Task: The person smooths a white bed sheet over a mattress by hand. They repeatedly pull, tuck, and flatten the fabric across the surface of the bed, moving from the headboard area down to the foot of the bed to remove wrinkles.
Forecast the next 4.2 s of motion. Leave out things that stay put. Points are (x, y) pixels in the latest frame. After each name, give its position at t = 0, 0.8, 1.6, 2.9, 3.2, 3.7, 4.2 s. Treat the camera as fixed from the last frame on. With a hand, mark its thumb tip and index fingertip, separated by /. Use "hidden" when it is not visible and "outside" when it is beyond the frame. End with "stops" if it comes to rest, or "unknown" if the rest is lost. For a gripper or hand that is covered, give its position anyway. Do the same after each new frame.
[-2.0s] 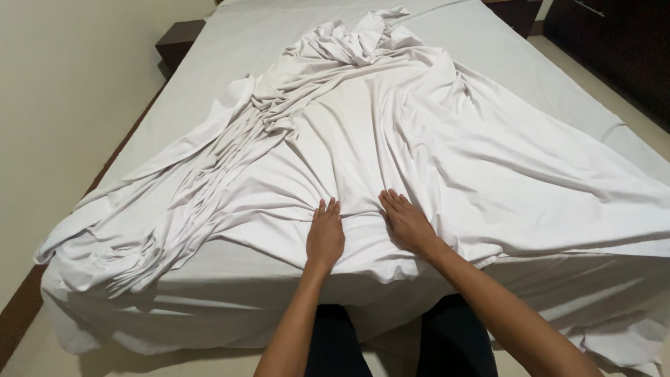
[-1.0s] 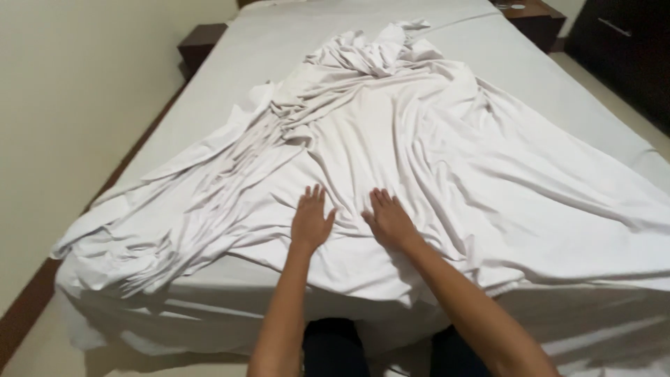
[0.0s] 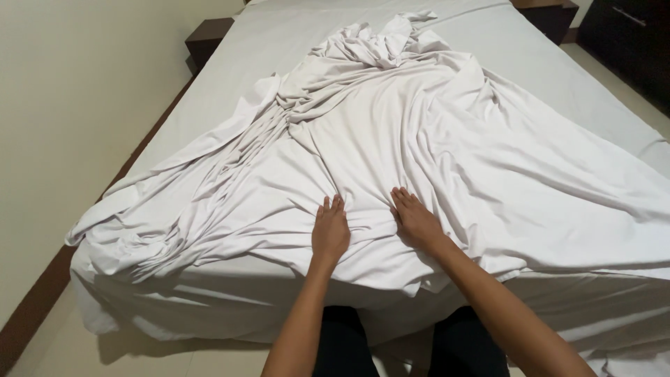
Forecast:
left hand: (343, 214)/(341, 200) (342, 194)/(324, 175) (341, 195)/(328, 178) (367, 209)/(359, 191) (361, 192)/(345, 173) (348, 189)/(341, 170) (346, 190)/(341, 176)
right hand: (393, 209)/(393, 192) (381, 195)/(396, 171) (376, 192)/(380, 178) (402, 204)/(404, 190) (391, 199)/(402, 176) (382, 187)/(383, 176) (385, 188)/(386, 177)

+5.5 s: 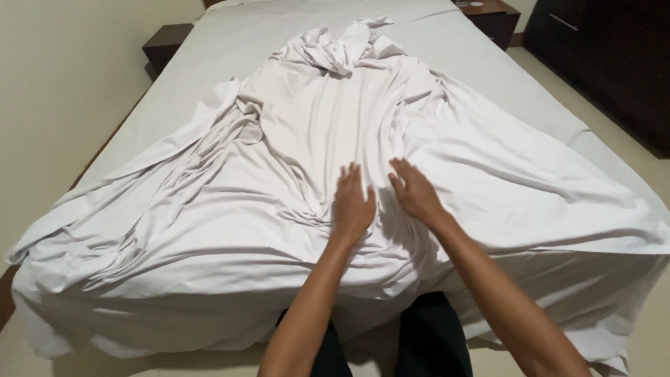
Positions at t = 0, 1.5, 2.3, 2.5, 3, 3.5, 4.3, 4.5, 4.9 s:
crumpled white bed sheet: (340, 173) (355, 165) (346, 168) (338, 172) (346, 171) (340, 175) (337, 187) (334, 184) (333, 183)
left hand: (370, 187)/(356, 164) (457, 213)/(460, 193) (494, 198)/(484, 172) (513, 200)/(499, 173) (509, 206)/(491, 182) (497, 206)/(490, 190) (506, 216)/(502, 205) (518, 224)/(520, 209) (537, 239)/(544, 220)
right hand: (391, 176)/(392, 162) (490, 202)/(487, 193) (516, 193)/(518, 178) (530, 198)/(543, 181) (547, 199)/(562, 180) (552, 202)/(558, 184) (569, 215)/(564, 204) (582, 219)/(578, 209) (603, 229)/(599, 220)

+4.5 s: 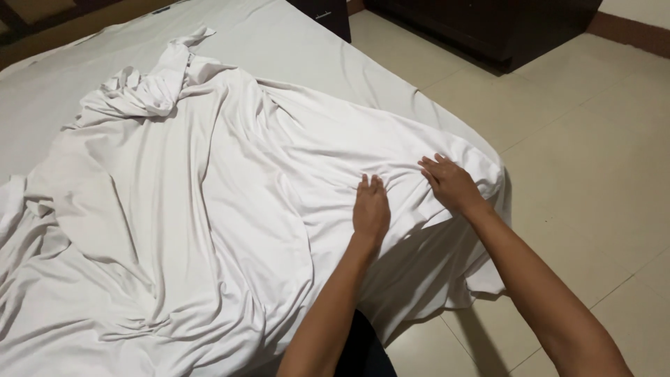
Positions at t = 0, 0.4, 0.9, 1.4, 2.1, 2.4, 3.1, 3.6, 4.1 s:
crumpled white bed sheet: (180, 226) (178, 225) (176, 225) (185, 225) (190, 224) (193, 217) (200, 212) (196, 217) (202, 208)
left hand: (380, 194)/(379, 178) (398, 202)/(399, 182) (413, 201)/(409, 185) (415, 180)/(413, 163) (366, 178)/(353, 161) (380, 179)/(376, 161) (448, 190)/(448, 172) (374, 171)/(359, 150) (331, 183)/(326, 167)
right hand: (424, 171)/(420, 163) (442, 175)/(438, 166) (448, 178)/(449, 160) (457, 169)/(463, 154) (404, 170)/(415, 150) (416, 168)/(413, 153) (504, 168)/(507, 146) (410, 160)/(415, 138) (377, 161)/(372, 150)

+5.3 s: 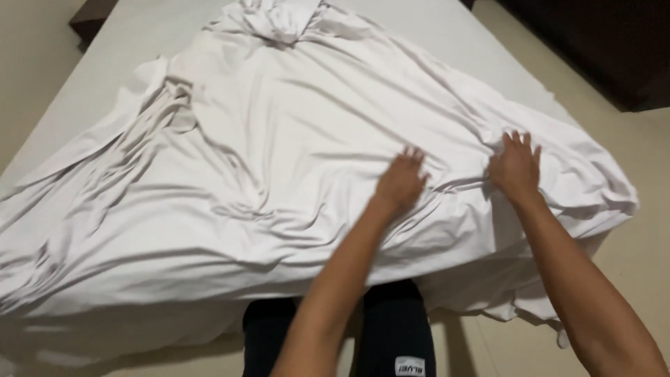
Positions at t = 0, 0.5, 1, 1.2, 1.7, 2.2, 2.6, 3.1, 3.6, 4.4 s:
left hand: (428, 175)/(422, 153) (267, 186)/(255, 168) (260, 189)/(258, 174) (259, 190)/(254, 176) (261, 199)/(255, 185) (265, 144)/(245, 124) (218, 96)/(195, 75) outside outside (112, 153)/(112, 140)
right hand: (492, 156)/(505, 133) (312, 183)/(323, 161) (318, 180)/(320, 171) (318, 183)/(319, 173) (318, 195)/(318, 183) (306, 130)/(311, 118) (319, 13)/(324, 8) outside outside (188, 85)/(205, 78)

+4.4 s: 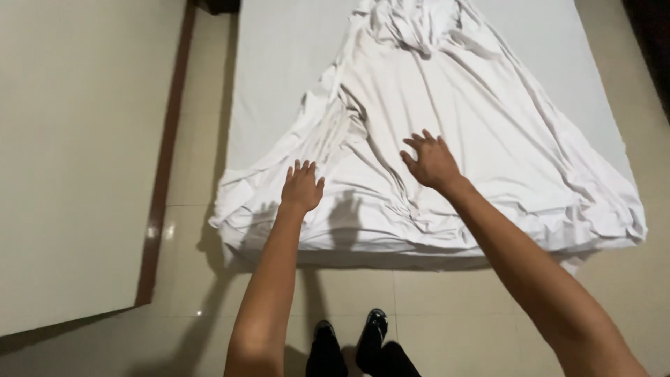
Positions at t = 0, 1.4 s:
left hand: (324, 176)/(315, 159) (361, 196)/(358, 178)
right hand: (404, 152)/(408, 138) (360, 199)/(368, 183)

